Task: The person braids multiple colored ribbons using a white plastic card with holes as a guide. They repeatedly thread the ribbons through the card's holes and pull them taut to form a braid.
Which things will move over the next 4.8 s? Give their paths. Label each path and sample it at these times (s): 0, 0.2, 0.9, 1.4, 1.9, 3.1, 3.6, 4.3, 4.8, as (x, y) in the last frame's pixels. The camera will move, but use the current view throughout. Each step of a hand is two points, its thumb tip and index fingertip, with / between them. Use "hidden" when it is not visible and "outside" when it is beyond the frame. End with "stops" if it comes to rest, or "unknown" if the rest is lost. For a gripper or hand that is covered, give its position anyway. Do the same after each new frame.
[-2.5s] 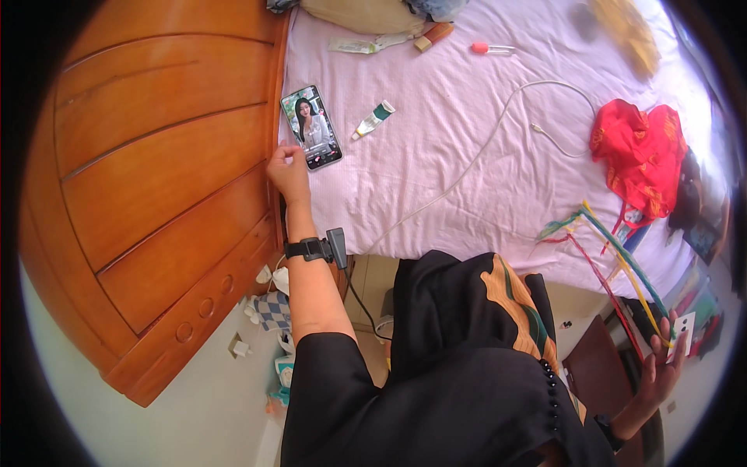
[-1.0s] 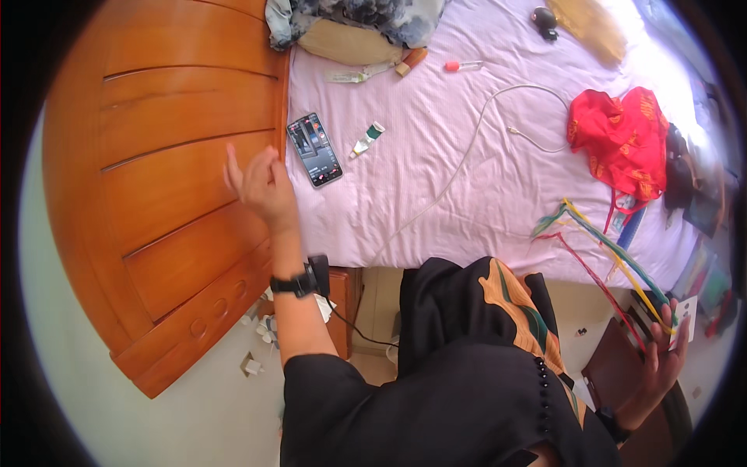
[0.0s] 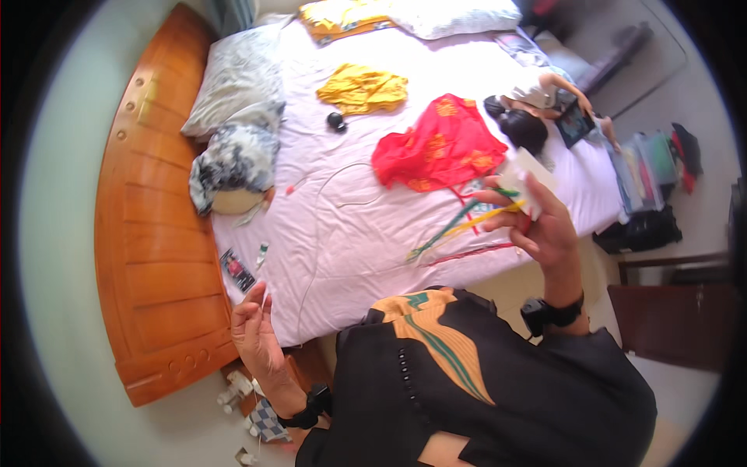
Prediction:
white plastic card with holes: (528, 181) (537, 186) (547, 200) (520, 202) (504, 192) (548, 141) (648, 142) (706, 165) (720, 191)
bunch of green, yellow and red ribbons: (465, 222) (482, 232) (486, 272) (481, 284) (474, 269) (466, 219) (503, 205) (614, 205) (610, 225)
left hand: (261, 309)/(256, 304) (334, 284)/(339, 269) (508, 241)/(491, 180) (514, 259)/(507, 200) (483, 247)/(480, 188) (447, 247)/(450, 254) (384, 272)/(387, 279) (384, 239)/(384, 232) (531, 244)/(532, 220)
right hand: (536, 174)/(493, 183) (544, 172)/(494, 186) (570, 196)/(493, 153) (539, 198)/(472, 169) (522, 186)/(457, 154) (573, 136)/(505, 128) (657, 131)/(618, 117) (721, 163)/(689, 141) unknown

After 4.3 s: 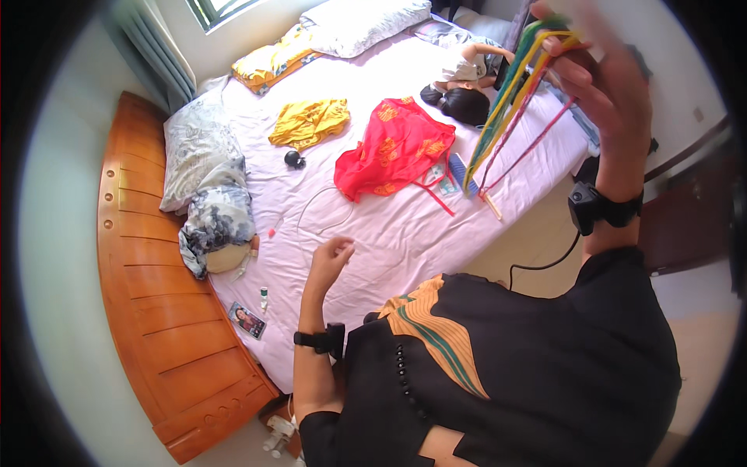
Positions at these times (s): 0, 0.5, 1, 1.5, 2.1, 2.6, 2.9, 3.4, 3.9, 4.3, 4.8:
white plastic card with holes: (578, 21) (597, 27) (590, 36) (572, 41) (572, 41) (590, 106) (608, 176) (578, 179) (552, 169) (553, 158) (470, 107)
bunch of green, yellow and red ribbons: (504, 117) (513, 136) (474, 144) (453, 142) (442, 139) (479, 161) (457, 208) (583, 250) (515, 227) (461, 211) (450, 162)
left hand: (352, 249)/(352, 242) (465, 195)/(459, 174) (408, 201)/(416, 195) (372, 199)/(375, 191) (351, 204)/(361, 206) (375, 231)/(371, 237) (349, 277)/(346, 279) (317, 279)/(314, 280) (303, 305)/(301, 308) (335, 346)/(334, 347) (329, 336)/(325, 334)
right hand: (597, 9)/(540, 11) (628, 14)/(563, 8) (605, 37)/(549, 33) (564, 97)/(564, 35) (567, 88)/(571, 32) (605, 102)/(559, 101) (618, 169)/(584, 171) (589, 181)/(551, 196) (545, 161)/(527, 161) (547, 150)/(525, 153) (452, 113)/(440, 105)

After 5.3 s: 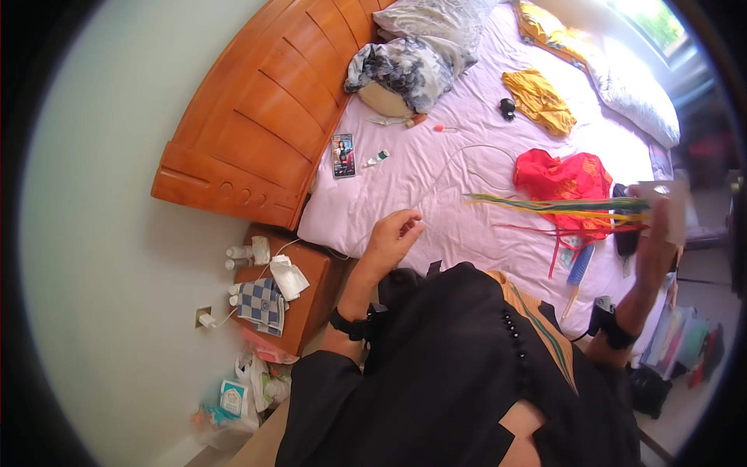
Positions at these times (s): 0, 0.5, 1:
white plastic card with holes: (663, 211) (542, 218) (313, 79)
bunch of green, yellow and red ribbons: (566, 211) (515, 227) (393, 192)
left hand: (424, 229)/(421, 217) (528, 245)/(527, 249) (326, 96)/(356, 100)
right hand: (661, 201)/(649, 187) (528, 215)/(502, 192) (442, 236)/(421, 217)

